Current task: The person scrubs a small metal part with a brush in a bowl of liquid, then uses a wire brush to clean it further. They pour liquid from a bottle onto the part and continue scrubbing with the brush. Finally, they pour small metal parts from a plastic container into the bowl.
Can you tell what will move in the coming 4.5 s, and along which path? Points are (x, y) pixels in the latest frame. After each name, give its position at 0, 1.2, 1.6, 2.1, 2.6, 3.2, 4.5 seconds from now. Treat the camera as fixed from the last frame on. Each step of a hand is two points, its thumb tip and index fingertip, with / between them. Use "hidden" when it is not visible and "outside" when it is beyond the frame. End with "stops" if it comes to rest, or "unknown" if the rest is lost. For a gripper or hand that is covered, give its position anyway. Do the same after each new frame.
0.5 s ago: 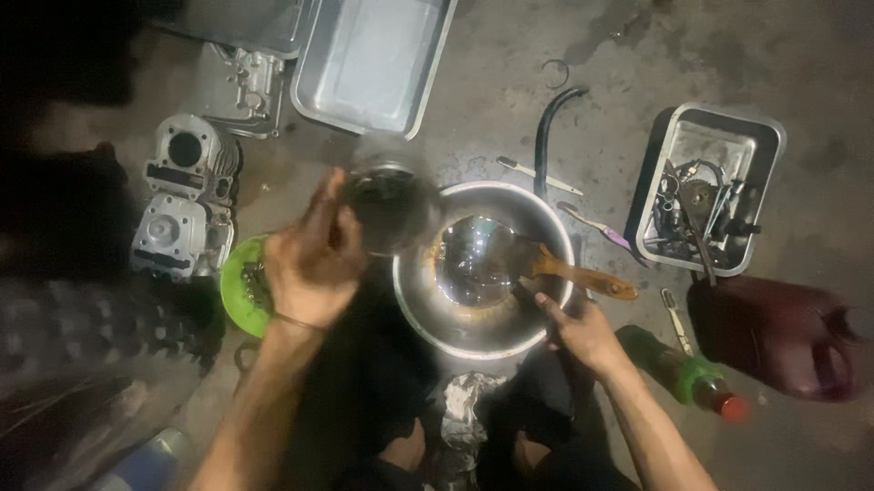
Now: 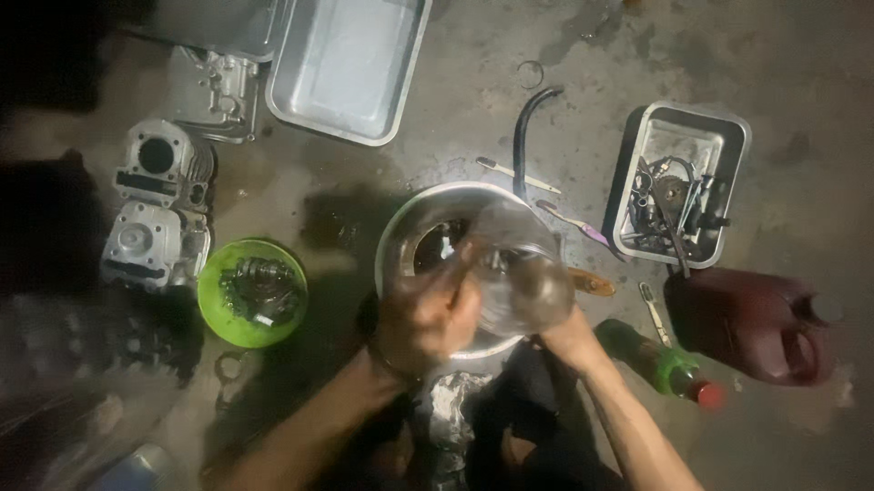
clear plastic container: (516, 273) (532, 274) (533, 278) (534, 280) (535, 277) (531, 284) (514, 265)
bunch of small metal nuts and bolts: (508, 263) (515, 262) (511, 263) (510, 263) (509, 263) (514, 268) (465, 266)
left hand: (467, 271)/(493, 251) (475, 275)/(498, 231) (472, 275)/(500, 232) (477, 277)/(501, 245) (475, 280)/(494, 244) (484, 282)/(505, 253) (442, 242)/(447, 252)
right hand: (526, 305)/(531, 311) (546, 336)/(545, 345) (554, 334)/(546, 343) (552, 332)/(542, 336) (550, 322)/(535, 330) (583, 246)/(535, 246) (500, 303)/(560, 228)

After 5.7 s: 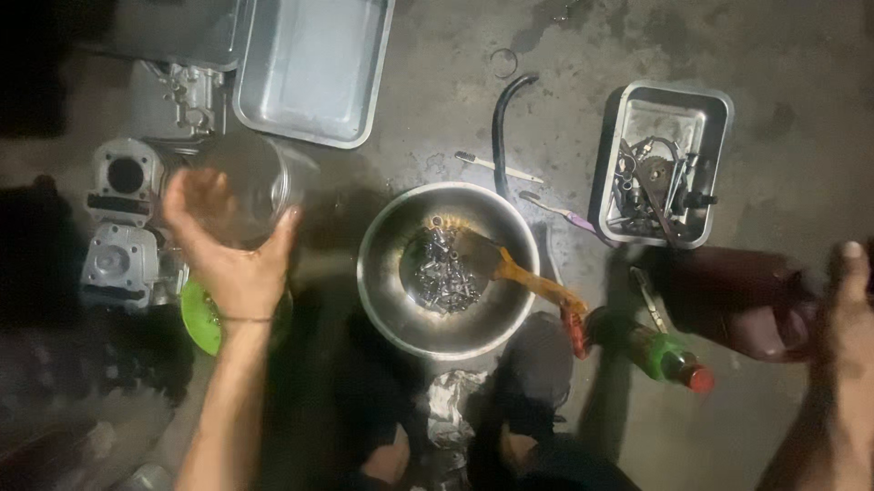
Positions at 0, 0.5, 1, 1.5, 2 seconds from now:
clear plastic container: (254, 184) (281, 232) stops
dark red plastic jerrycan: (748, 303) (785, 310) (606, 308) (572, 254) (527, 228)
left hand: (293, 207)/(190, 174) (331, 245)/(225, 194) (594, 311)/(602, 273) (532, 279)/(548, 234) (507, 250)/(506, 194)
right hand: (840, 248)/(821, 278) (805, 305)/(817, 297) (596, 355)/(606, 287) (560, 300)/(611, 279) (517, 267)/(577, 256)

